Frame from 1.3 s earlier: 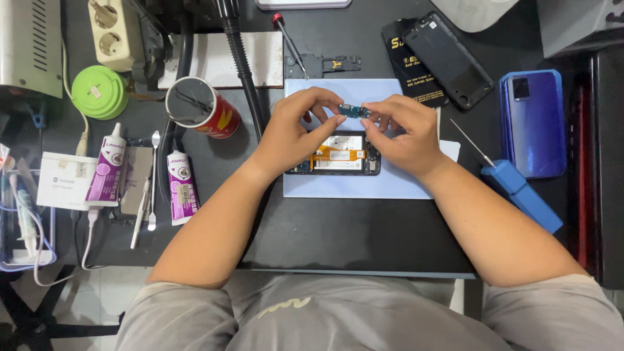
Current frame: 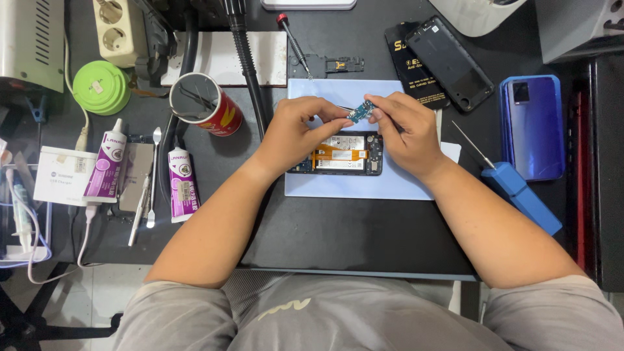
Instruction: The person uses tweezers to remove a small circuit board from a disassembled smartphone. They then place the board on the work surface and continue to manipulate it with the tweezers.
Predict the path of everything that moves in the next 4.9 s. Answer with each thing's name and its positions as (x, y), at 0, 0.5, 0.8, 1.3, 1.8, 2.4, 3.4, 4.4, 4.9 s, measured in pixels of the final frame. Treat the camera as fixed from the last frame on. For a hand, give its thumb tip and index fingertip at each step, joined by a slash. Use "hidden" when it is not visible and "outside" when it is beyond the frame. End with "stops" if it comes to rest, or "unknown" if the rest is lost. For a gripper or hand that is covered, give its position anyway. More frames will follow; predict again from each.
right hand: (374, 112)/(365, 97) (375, 112)/(368, 97) (374, 112)/(368, 96) (373, 112)/(368, 96) (373, 112)/(368, 96) (373, 111)/(368, 95) (372, 113)/(367, 96) (371, 118)/(370, 116) (368, 124)/(370, 119)

